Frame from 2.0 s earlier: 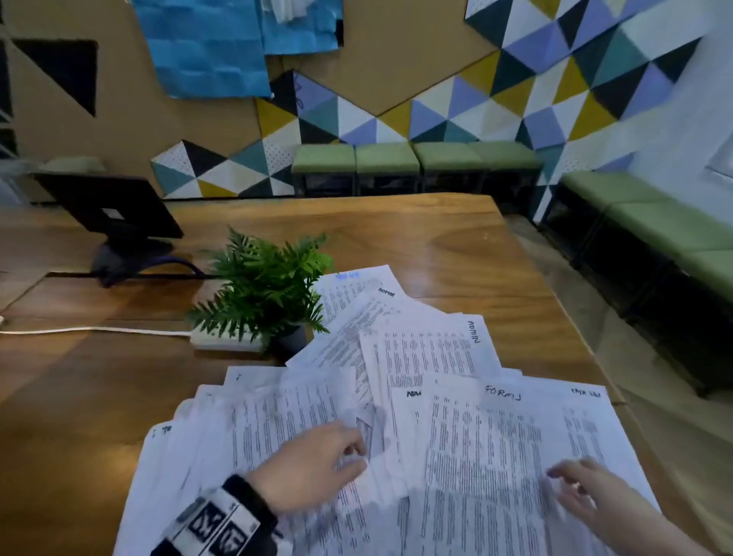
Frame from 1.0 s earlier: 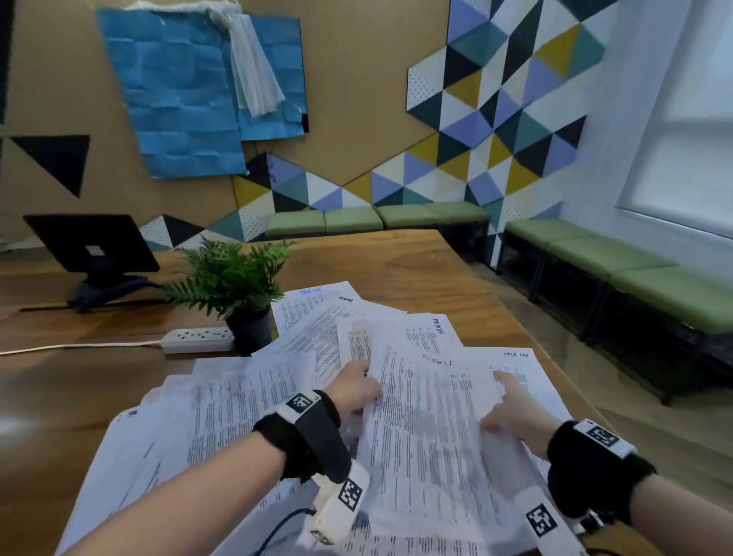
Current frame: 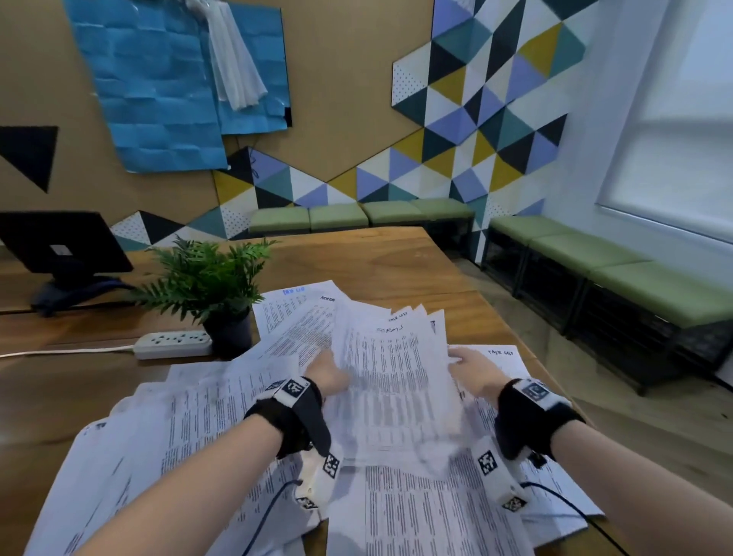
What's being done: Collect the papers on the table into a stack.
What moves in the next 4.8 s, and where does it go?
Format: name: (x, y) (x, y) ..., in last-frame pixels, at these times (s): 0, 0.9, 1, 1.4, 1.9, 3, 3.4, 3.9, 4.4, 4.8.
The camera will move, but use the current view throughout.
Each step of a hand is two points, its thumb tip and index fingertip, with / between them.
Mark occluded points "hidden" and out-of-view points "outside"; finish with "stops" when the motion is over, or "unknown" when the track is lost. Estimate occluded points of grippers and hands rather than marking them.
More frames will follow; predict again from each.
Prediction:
stack of printed papers: (392, 390) (332, 388) (333, 392) (339, 413) (363, 441) (397, 436) (399, 445) (396, 446) (397, 446) (410, 472)
left hand: (346, 377)/(338, 359) (277, 388)/(292, 349) (278, 391)/(290, 356) (291, 423)/(294, 394) (293, 360)/(291, 374) (198, 464)/(110, 455) (184, 477)/(107, 449) (164, 488)/(134, 424) (168, 448)/(173, 429) (231, 398)/(243, 382)
right hand: (455, 367)/(446, 356) (483, 437)/(517, 408) (484, 443)/(502, 423) (513, 268)/(516, 242) (393, 382)/(415, 360) (449, 431)/(440, 414) (447, 432)/(437, 414) (445, 430)/(434, 411) (452, 431)/(438, 413) (429, 396)/(427, 401)

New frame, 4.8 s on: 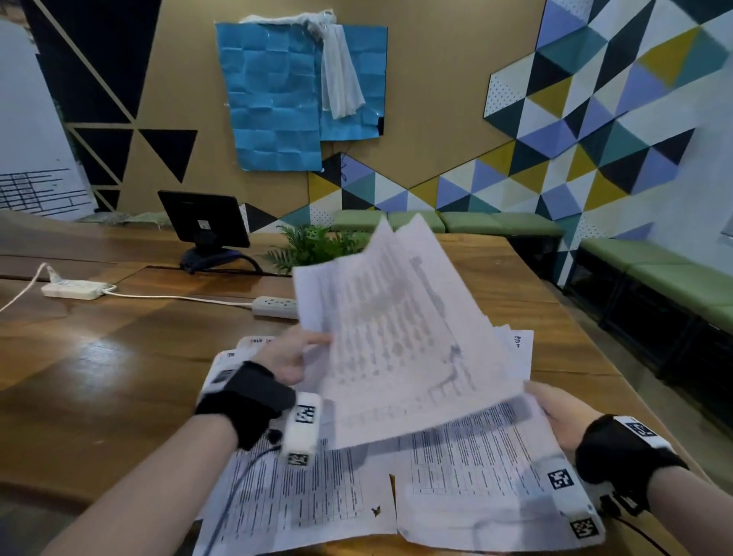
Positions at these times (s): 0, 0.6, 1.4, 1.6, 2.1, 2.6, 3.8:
stack of printed papers: (475, 447) (476, 397) (348, 415) (336, 398) (301, 388) (247, 384) (439, 423)
left hand: (338, 343)/(347, 333) (282, 372)/(242, 352) (290, 406)/(276, 379) (281, 376)/(284, 347) (233, 389)/(242, 364) (174, 392)/(183, 366) (390, 395)/(383, 376)
right hand: (502, 382)/(498, 390) (527, 416)/(512, 381) (416, 393)/(421, 410) (463, 416)/(476, 387) (470, 428)/(479, 395) (418, 414)/(421, 414) (498, 395)/(476, 419)

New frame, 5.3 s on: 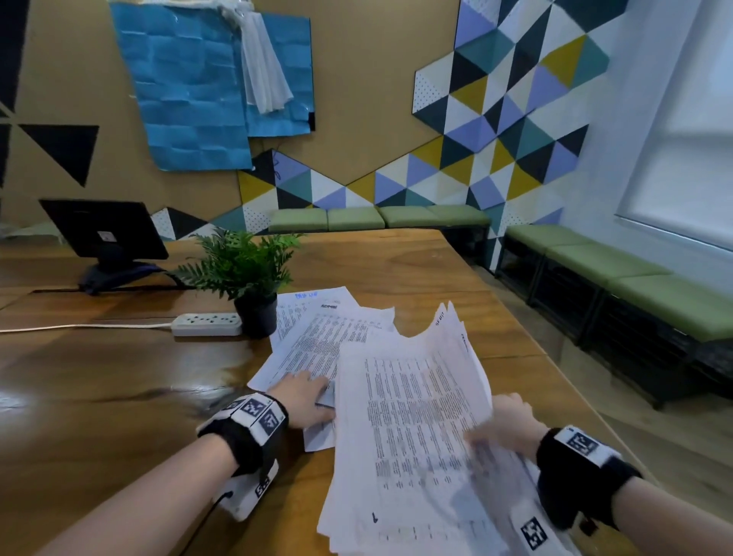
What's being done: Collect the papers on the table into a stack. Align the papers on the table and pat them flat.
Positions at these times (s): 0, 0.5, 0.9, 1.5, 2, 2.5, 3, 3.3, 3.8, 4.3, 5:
stack of printed papers: (412, 424) (452, 367) (453, 237) (385, 404) (421, 390) (479, 277) (384, 403) (384, 401) (390, 271) (381, 284) (376, 296)
printed sheet with blue heading: (307, 307) (307, 307) (307, 307) (307, 307) (322, 327) (320, 379) hidden hidden hidden hidden hidden
printed sheet with black heading: (321, 350) (323, 366) (348, 411) hidden hidden hidden hidden hidden hidden hidden hidden
left hand: (337, 410)/(326, 382) (338, 434)/(341, 407) (324, 416)/(339, 417) (316, 385)/(304, 393) (325, 371)/(316, 368) (314, 423)/(314, 417) (310, 378)/(299, 392) (336, 397)/(313, 384) (320, 310)/(317, 281) (331, 296)/(310, 276) (328, 295)/(320, 274)
right hand: (462, 441)/(475, 421) (501, 365)/(496, 355) (490, 247)/(484, 232) (428, 401)/(465, 366) (480, 391)/(462, 369) (516, 300)/(503, 292) (429, 399)/(446, 394) (426, 400)/(434, 390) (431, 302)/(427, 285) (436, 271)/(433, 256) (429, 276)/(430, 253)

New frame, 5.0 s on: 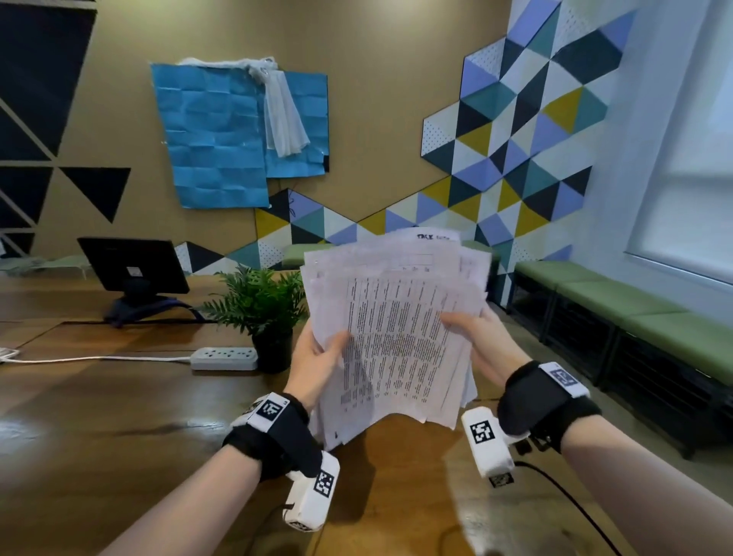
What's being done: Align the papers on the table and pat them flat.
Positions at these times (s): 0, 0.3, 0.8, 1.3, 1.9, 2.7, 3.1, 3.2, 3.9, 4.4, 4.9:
stack of printed papers: (392, 335) (386, 337) (388, 324) (377, 379) (417, 348) (405, 383) (402, 386) (401, 387) (418, 388) (413, 364) (399, 332)
left hand: (346, 333)/(338, 312) (353, 344)/(336, 325) (336, 310)/(336, 283) (364, 312)/(380, 312) (340, 340)/(339, 324) (347, 345)/(355, 297) (338, 346)/(349, 319) (333, 348)/(343, 325) (413, 343)/(406, 316) (400, 322)/(418, 305) (336, 328)/(338, 316)
right hand: (443, 316)/(443, 293) (433, 308)/(432, 293) (462, 280)/(503, 220) (433, 351)/(432, 328) (474, 361)/(475, 339) (458, 338)/(445, 302) (451, 341)/(438, 316) (460, 339)/(450, 321) (454, 327)/(444, 328) (457, 445)/(446, 456) (441, 346)/(439, 322)

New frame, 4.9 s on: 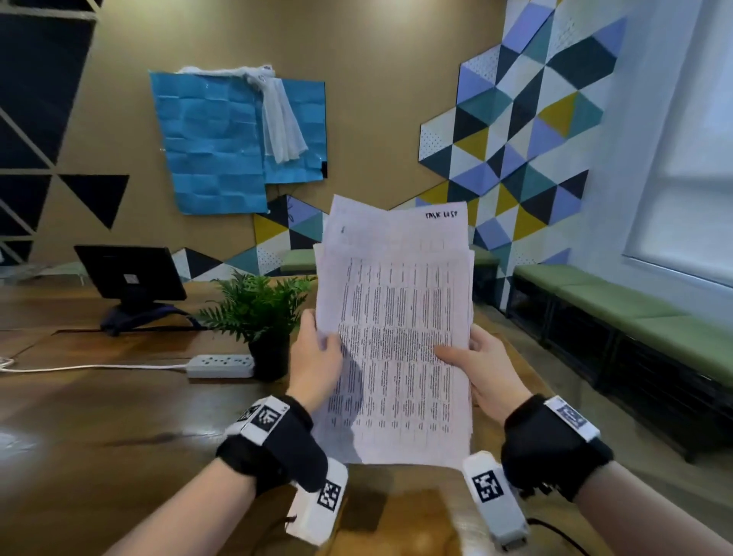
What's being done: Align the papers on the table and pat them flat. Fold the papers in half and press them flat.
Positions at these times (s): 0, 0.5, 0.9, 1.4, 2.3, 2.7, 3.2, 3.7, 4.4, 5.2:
stack of printed papers: (395, 338) (382, 421) (382, 468) (386, 453) (397, 351) (395, 351) (392, 361) (390, 361) (396, 359) (402, 364)
left hand: (331, 334)/(333, 323) (323, 405)/(319, 393) (317, 443)/(310, 438) (333, 422)/(331, 412) (346, 325)/(331, 311) (348, 327)/(323, 289) (353, 305)/(357, 253) (344, 302)/(317, 266) (346, 326)/(342, 323) (344, 280)/(335, 279)
right hand: (437, 352)/(435, 327) (451, 413)/(451, 414) (458, 496)/(456, 500) (452, 433)/(457, 428) (448, 322)/(446, 313) (442, 319)/(466, 282) (442, 298)/(442, 266) (441, 311)/(473, 275) (434, 334)/(429, 320) (442, 330)/(432, 325)

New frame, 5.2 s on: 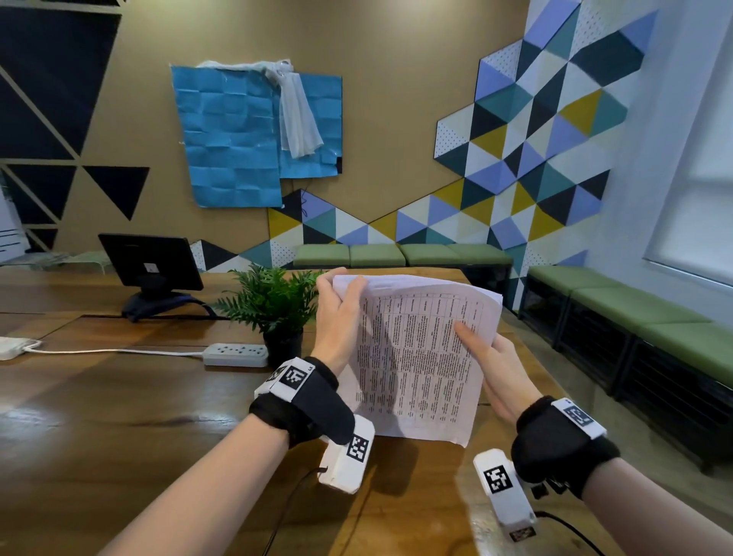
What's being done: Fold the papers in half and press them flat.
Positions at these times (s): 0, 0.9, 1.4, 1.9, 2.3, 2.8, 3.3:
stack of printed papers: (415, 358) (409, 356) (413, 358) (409, 355) (406, 428) (408, 446) (405, 449)
left hand: (360, 273)/(351, 272) (352, 324)/(354, 325) (357, 320)/(358, 320) (353, 391)/(359, 368) (357, 436)/(378, 438) (359, 419)/(345, 413) (348, 418)/(345, 417)
right hand: (456, 326)/(445, 321) (440, 339)/(437, 327) (458, 328)/(457, 321) (447, 399)/(441, 375) (466, 439)/(465, 425) (465, 436)/(470, 438) (472, 435)/(463, 453)

